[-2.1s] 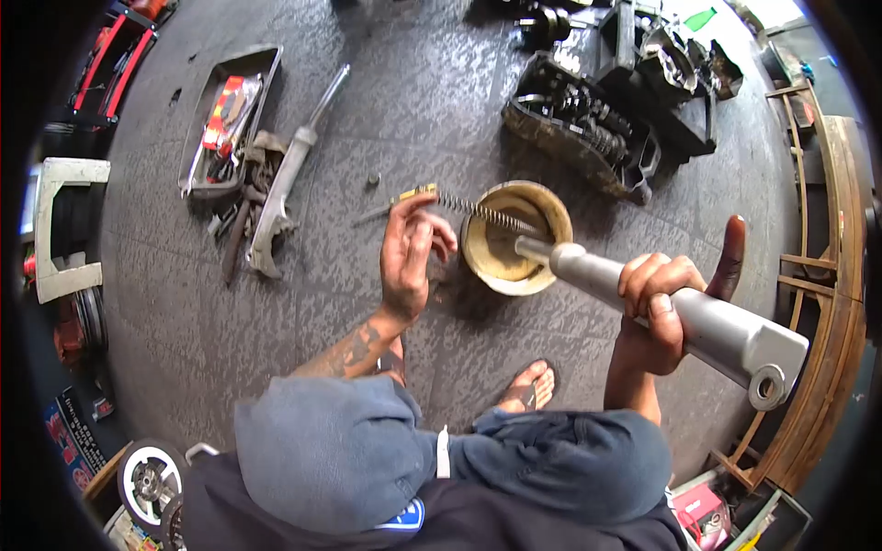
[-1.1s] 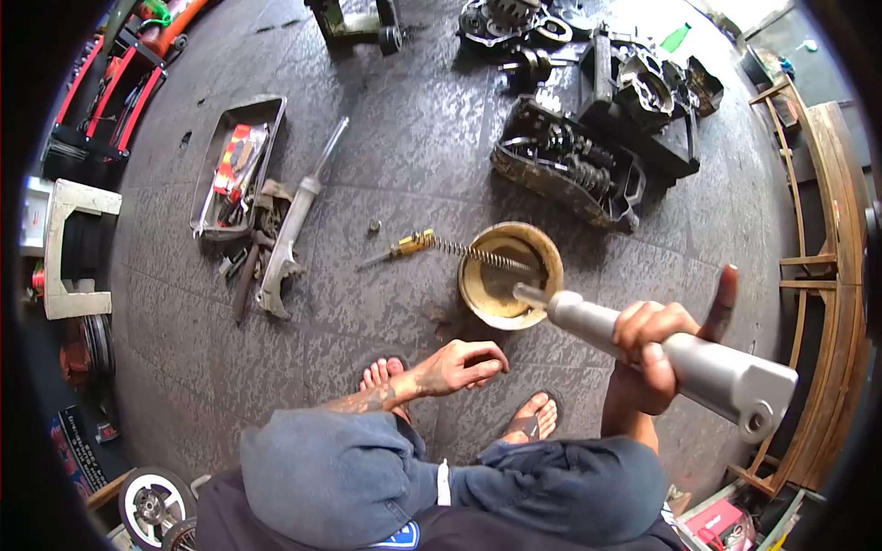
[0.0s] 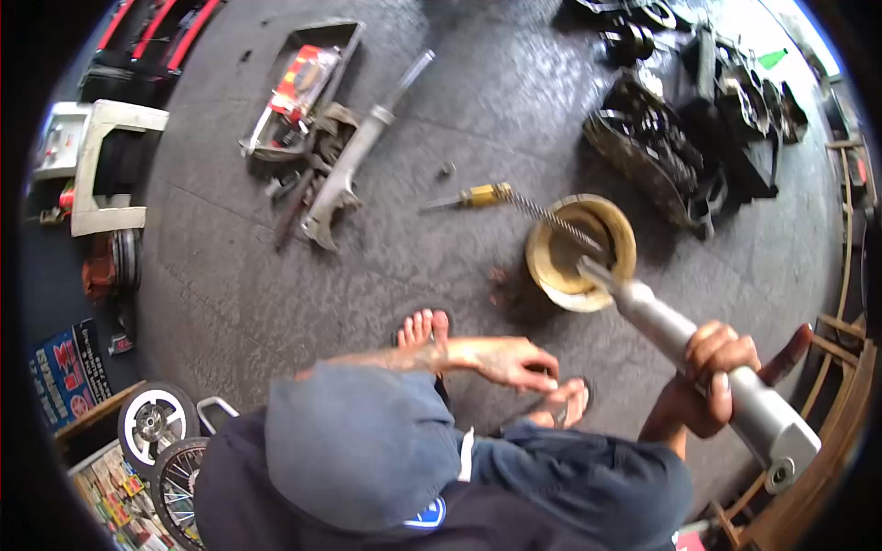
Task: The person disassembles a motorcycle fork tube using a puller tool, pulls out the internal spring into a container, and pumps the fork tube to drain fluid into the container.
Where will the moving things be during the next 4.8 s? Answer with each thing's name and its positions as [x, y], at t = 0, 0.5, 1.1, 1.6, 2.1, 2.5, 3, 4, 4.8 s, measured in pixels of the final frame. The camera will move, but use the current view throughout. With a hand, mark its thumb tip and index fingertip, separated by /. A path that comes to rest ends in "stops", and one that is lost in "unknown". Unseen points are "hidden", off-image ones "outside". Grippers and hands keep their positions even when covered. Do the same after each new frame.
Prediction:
silver motorcycle fork tube: [675, 336] [675, 325] [714, 365] [719, 374] [689, 358] [686, 355] [672, 343] [637, 331] [665, 312]
left hand: [552, 389]/[551, 385] [554, 387]/[551, 387] [556, 386]/[556, 391] [555, 390]/[556, 396] [554, 390]/[552, 395] [557, 388]/[553, 393] [578, 337]/[578, 344] [649, 339]/[649, 320] [637, 280]/[649, 312]
right hand: [714, 348]/[785, 288] [706, 366]/[738, 340] [705, 378]/[780, 321] [705, 379]/[781, 325] [703, 375]/[780, 325] [712, 376]/[790, 331] [740, 385]/[768, 370] [683, 373]/[677, 350] [743, 342]/[737, 313]

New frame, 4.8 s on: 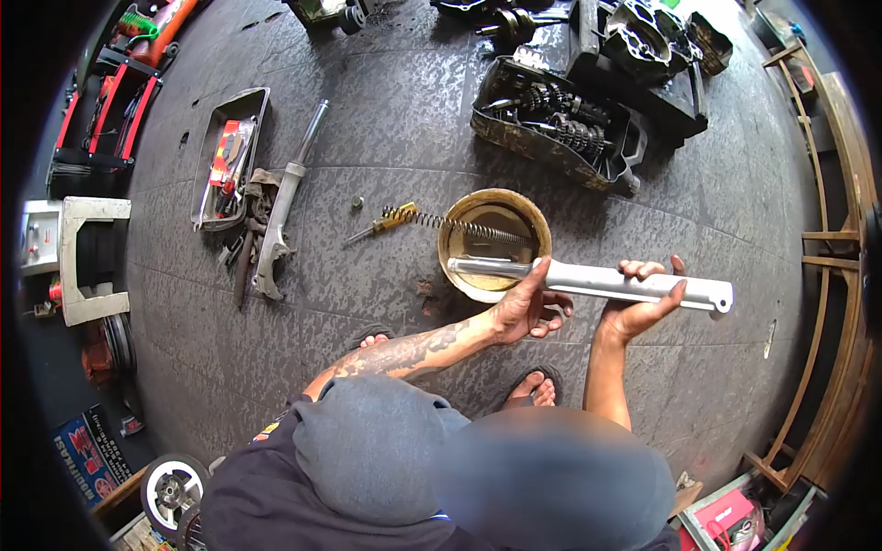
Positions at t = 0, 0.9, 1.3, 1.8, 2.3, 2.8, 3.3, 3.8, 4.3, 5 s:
silver motorcycle fork tube: [586, 280] [544, 293] [508, 291] [508, 292] [547, 312] [517, 299] [518, 294] [498, 291] [497, 289] [543, 308]
left hand: [543, 255]/[576, 285] [493, 372]/[505, 373] [462, 386]/[469, 371] [461, 383]/[468, 368] [461, 378]/[468, 364] stops
right hand: [689, 287]/[675, 257] [706, 379]/[693, 215] [603, 338]/[623, 232] [615, 363]/[643, 224] [663, 436]/[703, 272] [596, 362]/[636, 242] [606, 367]/[645, 249] [568, 365]/[593, 263] [572, 351]/[599, 248] [648, 433]/[694, 297]

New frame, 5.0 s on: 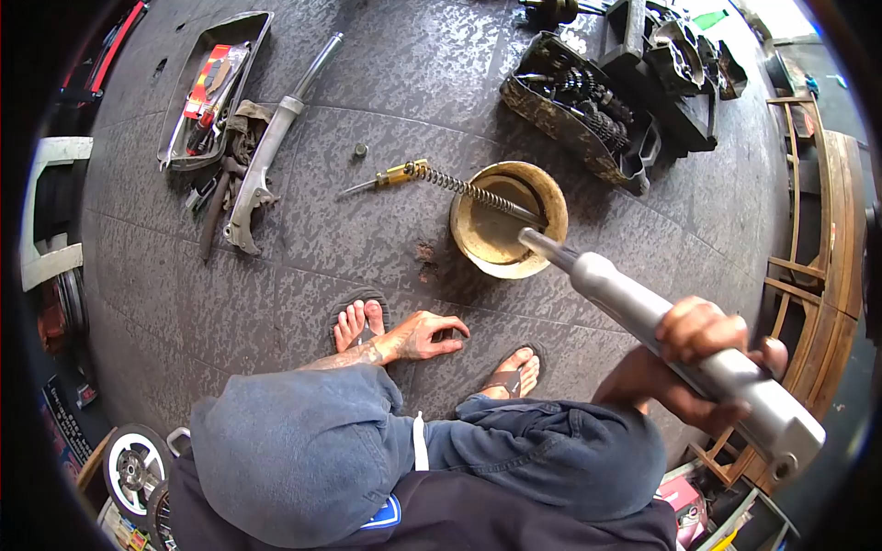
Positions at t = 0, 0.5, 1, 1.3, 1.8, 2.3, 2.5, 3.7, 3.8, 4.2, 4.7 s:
silver motorcycle fork tube: [641, 310] [614, 291] [612, 290] [606, 290] [635, 293] [628, 292] [615, 288] [608, 289] [601, 283] [595, 285] [561, 283]
right hand: [731, 416]/[760, 321] [690, 354]/[709, 275] [692, 359]/[710, 277] [684, 355]/[702, 278] [673, 347]/[686, 282] [682, 361]/[691, 287] [675, 353]/[695, 288] [701, 371]/[716, 292] [695, 371]/[711, 295] [679, 350]/[692, 278] [633, 346]/[642, 268]

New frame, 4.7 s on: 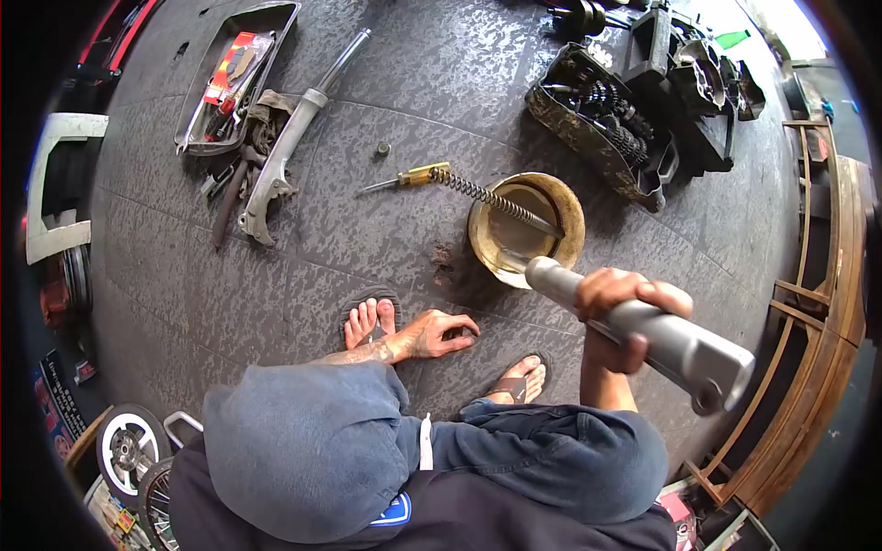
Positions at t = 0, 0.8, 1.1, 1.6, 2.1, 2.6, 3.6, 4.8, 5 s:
silver motorcycle fork tube: [584, 298] [569, 291] [595, 305] [601, 332] [600, 312] [600, 294] [595, 292] [588, 282] [585, 281]
left hand: [471, 340]/[477, 329] [491, 297]/[493, 275] [521, 286]/[534, 245] [547, 300]/[549, 293] [574, 292]/[582, 270] [568, 284]/[596, 229] [574, 275]/[598, 232] [582, 274]/[595, 243] [583, 266]/[594, 248]
right hand: [649, 362]/[662, 287] [642, 357]/[653, 285] [688, 394]/[710, 317] [667, 453]/[713, 386] [666, 429]/[708, 360] [703, 385]/[722, 315] [682, 389]/[701, 331] [671, 367]/[690, 306] [667, 364]/[687, 305]

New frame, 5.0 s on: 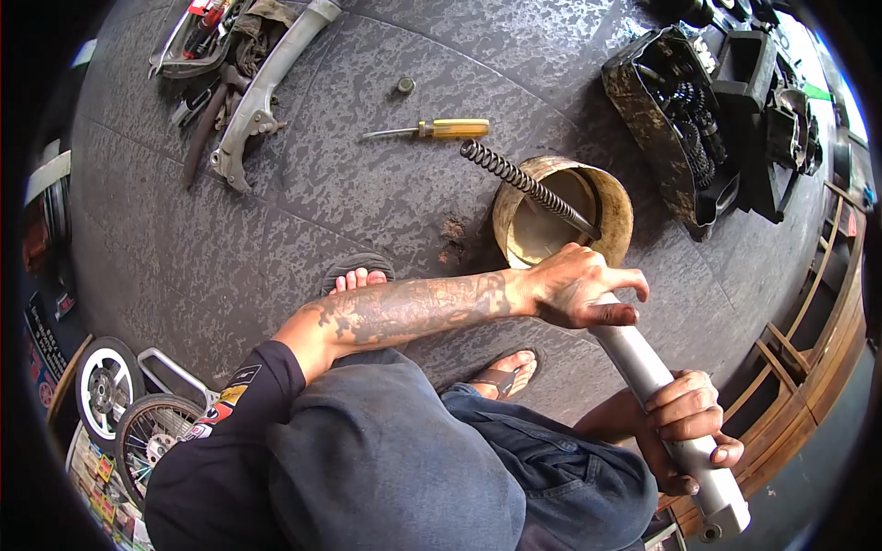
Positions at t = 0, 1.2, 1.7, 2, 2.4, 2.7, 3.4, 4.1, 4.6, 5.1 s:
silver motorcycle fork tube: [631, 354] [640, 366] [655, 365] [662, 377] [642, 370] [636, 370] [620, 356] [646, 376] [642, 367] [630, 366]
left hand: [632, 330]/[641, 290] [631, 348]/[659, 296] [634, 336]/[651, 281] [624, 320]/[636, 268] [638, 286]/[646, 273] [639, 296]/[650, 279] [629, 322]/[646, 287] [623, 318]/[628, 280] [631, 280]/[631, 270] [640, 322]/[649, 288]
right hand: [677, 491]/[721, 447] [680, 503]/[723, 457] [708, 523]/[742, 475] [710, 547]/[742, 507] [692, 505]/[714, 494] [662, 526]/[694, 494] [654, 503]/[685, 459] [693, 519]/[719, 509] [678, 530]/[704, 500] [645, 500]/[681, 464]

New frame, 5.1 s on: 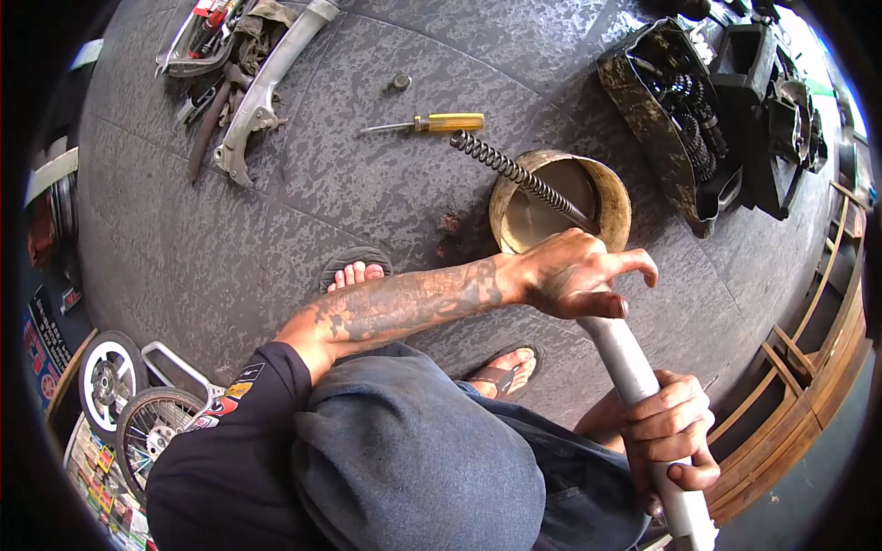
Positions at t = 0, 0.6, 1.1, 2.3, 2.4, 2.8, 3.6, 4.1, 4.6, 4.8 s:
silver motorcycle fork tube: [623, 358] [634, 364] [648, 373] [625, 359] [629, 365] [640, 365] [671, 396] [693, 466] [673, 417] [663, 380]
left hand: [632, 311]/[645, 279] [624, 327]/[637, 289] [615, 309]/[622, 267] [620, 320]/[633, 284] [621, 325]/[638, 288] [610, 297]/[626, 264] [465, 255]/[582, 202] [367, 289]/[498, 220] [402, 292]/[510, 252] [498, 280]/[518, 291]
right hand: [637, 502]/[677, 465] [660, 533]/[699, 483] outside/[722, 510] [648, 519]/[686, 467] [650, 523]/[691, 477] outside/[714, 511] outside/[733, 503] outside/[735, 543] [721, 508]/[748, 469] [717, 472]/[732, 440]

